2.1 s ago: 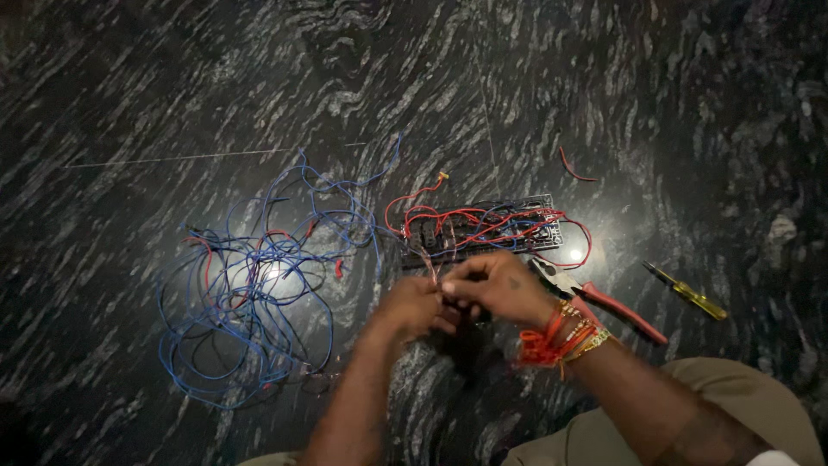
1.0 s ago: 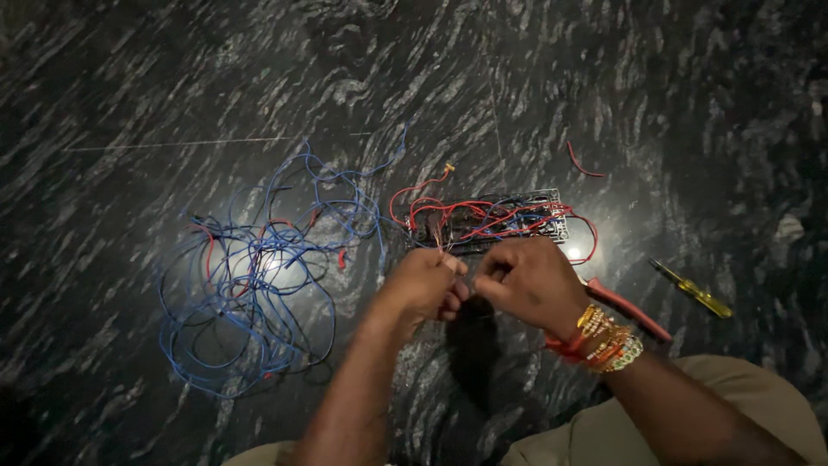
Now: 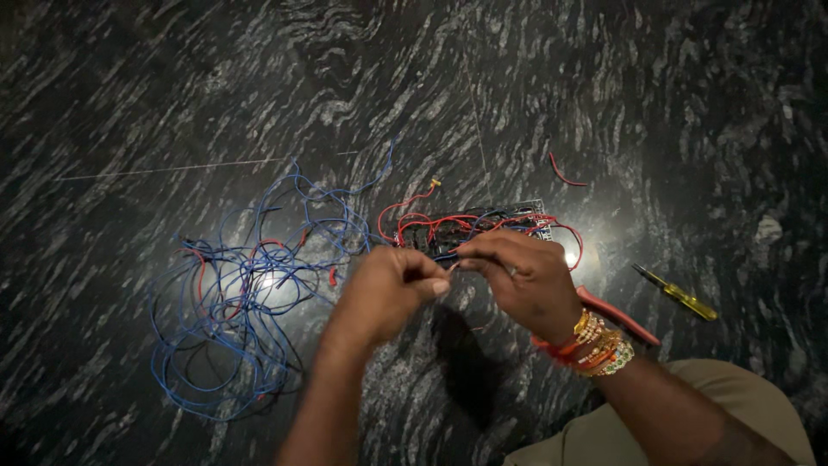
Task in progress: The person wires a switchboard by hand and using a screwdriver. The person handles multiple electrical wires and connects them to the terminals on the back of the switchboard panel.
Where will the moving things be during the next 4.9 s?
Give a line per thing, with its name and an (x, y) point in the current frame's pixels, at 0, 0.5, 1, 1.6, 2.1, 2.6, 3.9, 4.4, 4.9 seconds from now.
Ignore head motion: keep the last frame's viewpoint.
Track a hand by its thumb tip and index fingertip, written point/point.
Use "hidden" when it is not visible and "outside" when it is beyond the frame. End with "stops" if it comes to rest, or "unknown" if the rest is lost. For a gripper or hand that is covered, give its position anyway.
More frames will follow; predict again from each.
bundle of bare copper wire strands: (452, 268) (448, 274) (464, 251) (466, 253) (477, 288) (455, 271) (459, 268) (464, 257) (463, 260)
left hand: (439, 290)/(435, 285) (446, 236)/(445, 232) (459, 249)/(456, 248) (464, 249)/(463, 242) (464, 255)/(463, 253) (452, 242)/(450, 240) (454, 248)/(467, 249) (458, 237)/(476, 259) (460, 243)/(464, 240)
right hand: (469, 262)/(464, 246) (459, 269)/(448, 255) (487, 242)/(480, 226) (472, 270)/(463, 260) (474, 274)/(462, 283) (486, 248)/(474, 235) (471, 258)/(467, 244) (470, 253)/(470, 241) (474, 246)/(467, 239)

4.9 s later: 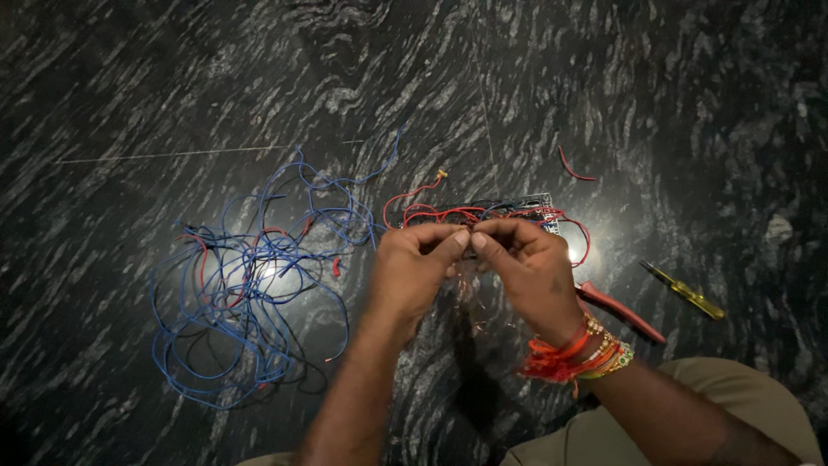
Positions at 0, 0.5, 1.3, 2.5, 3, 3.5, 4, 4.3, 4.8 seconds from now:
bundle of bare copper wire strands: (467, 254) (456, 231) (448, 235) (462, 253) (445, 254) (462, 239) (468, 250) (473, 227) (465, 251)
left hand: (465, 237)/(469, 234) (453, 226)/(461, 230) (417, 234)/(416, 232) (461, 239)/(460, 240) (439, 234)/(444, 234) (449, 227)/(457, 227) (460, 232)/(468, 233) (398, 198)/(426, 225) (455, 240)/(463, 245)
right hand: (479, 239)/(472, 232) (466, 256)/(467, 230) (478, 248)/(477, 239) (474, 256)/(471, 238) (443, 296)/(448, 263) (473, 247)/(473, 236) (489, 246)/(480, 262) (491, 237)/(491, 232) (483, 260)/(482, 250)

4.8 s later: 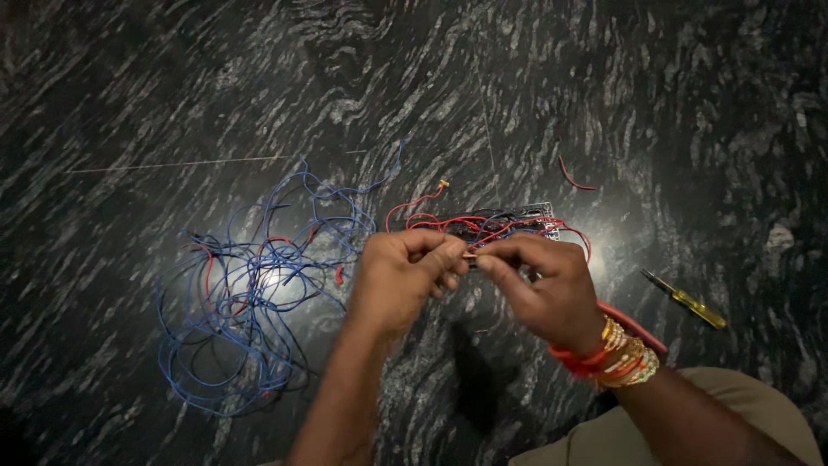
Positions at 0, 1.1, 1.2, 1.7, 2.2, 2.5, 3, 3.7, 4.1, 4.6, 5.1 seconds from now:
bundle of bare copper wire strands: (468, 256) (479, 256) (468, 263) (465, 246) (459, 259) (466, 264) (466, 270) (452, 257) (459, 260) (463, 274) (479, 270)
left hand: (458, 245)/(466, 250) (472, 239)/(479, 243) (466, 237)/(470, 241) (453, 226)/(453, 235) (449, 227)/(450, 224) (459, 238)/(454, 236) (463, 241)/(464, 235) (442, 232)/(443, 229) (446, 231)/(450, 230) (463, 252)/(461, 243) (480, 286)/(482, 284)
right hand: (486, 265)/(486, 255) (490, 261)/(478, 270) (476, 273)/(466, 277) (480, 259)/(474, 267) (470, 281)/(468, 265) (483, 289)/(481, 274) (479, 288)/(478, 275) (468, 299)/(478, 241) (472, 274)/(468, 255) (480, 285)/(476, 273) (488, 291)/(488, 280)

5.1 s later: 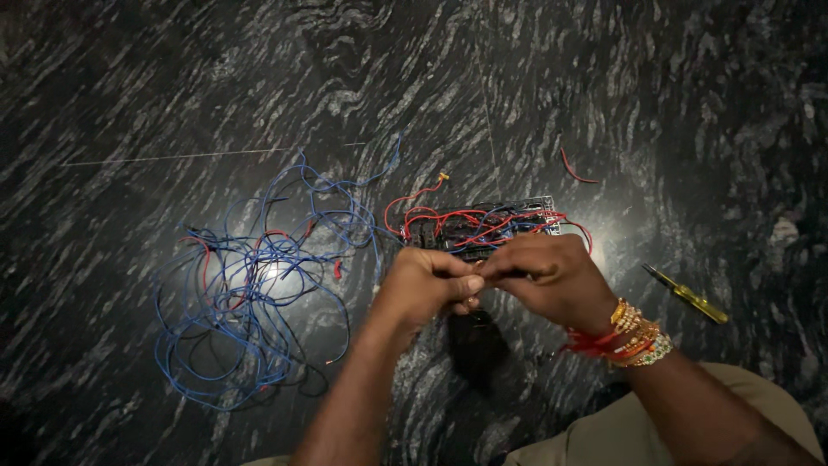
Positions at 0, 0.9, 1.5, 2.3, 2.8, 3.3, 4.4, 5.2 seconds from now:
bundle of bare copper wire strands: (477, 265) (475, 272) (476, 268) (471, 257) (480, 249) (476, 256) (473, 255) (452, 242)
left hand: (479, 281)/(481, 279) (477, 285)/(479, 289) (469, 276)/(474, 260) (460, 262)/(464, 253) (451, 248)/(473, 238) (459, 255)/(468, 244) (462, 234)/(464, 237) (449, 227)/(462, 238)
right hand: (487, 286)/(487, 275) (494, 282)/(483, 272) (486, 266)/(487, 261) (478, 263)/(469, 241) (493, 243)/(479, 265) (491, 262)/(495, 260) (491, 256)/(490, 255) (479, 277)/(468, 266)

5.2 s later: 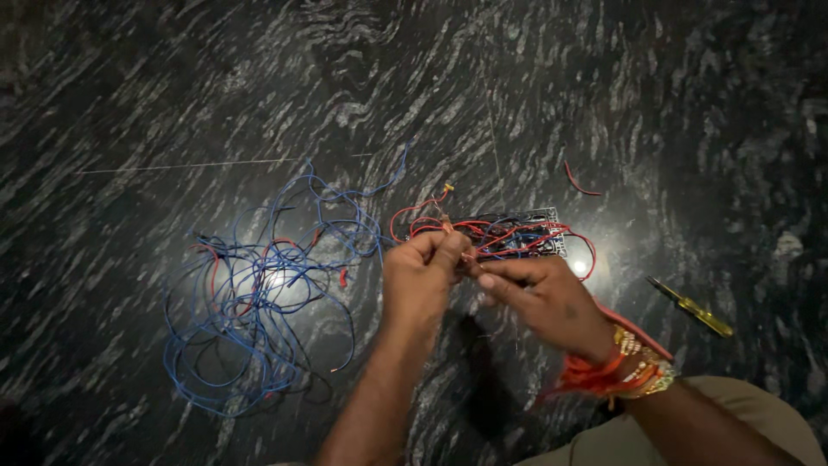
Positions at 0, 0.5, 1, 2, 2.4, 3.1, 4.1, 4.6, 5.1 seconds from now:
bundle of bare copper wire strands: (459, 249) (483, 257) (482, 263) (473, 262) (481, 253) (505, 280) (483, 273) (494, 270) (476, 270)
left hand: (457, 233)/(469, 245) (480, 272)/(490, 259) (461, 273)/(472, 266) (459, 252)/(459, 247) (470, 255)/(470, 251) (488, 282)/(491, 267) (482, 282)/(477, 282) (477, 264)/(476, 257) (473, 286)/(473, 275)
right hand: (486, 283)/(475, 273) (496, 263)/(499, 248) (496, 272)/(500, 265) (487, 292)/(482, 292) (490, 285)/(492, 280) (503, 258)/(501, 246) (495, 279)/(486, 270) (530, 247)/(501, 259) (485, 277)/(483, 269)

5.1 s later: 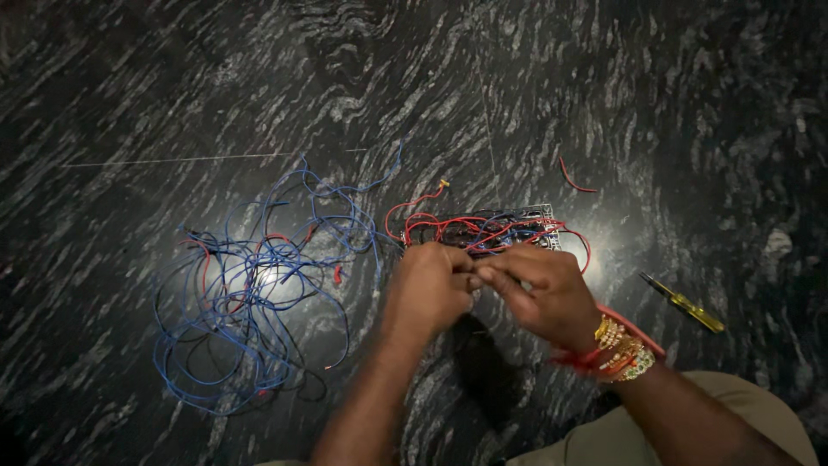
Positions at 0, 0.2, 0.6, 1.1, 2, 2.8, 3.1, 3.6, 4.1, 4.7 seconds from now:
bundle of bare copper wire strands: (474, 268) (482, 265) (475, 255) (493, 269) (499, 295) (478, 269) (481, 265) (468, 266) (472, 272) (487, 279)
left hand: (471, 284)/(471, 273) (478, 272)/(474, 271) (460, 265)/(462, 260) (482, 272)/(479, 270) (486, 293)/(492, 289) (468, 270)/(474, 269) (464, 268)/(463, 265) (464, 270)/(460, 250) (467, 267)/(471, 284) (474, 284)/(480, 273)
right hand: (483, 275)/(481, 267) (499, 267)/(491, 274) (510, 233)/(509, 215) (501, 265)/(508, 283) (505, 296)/(503, 304) (491, 266)/(481, 264) (504, 244)/(479, 254) (477, 278)/(472, 266) (496, 285)/(485, 281) (492, 271)/(497, 295)

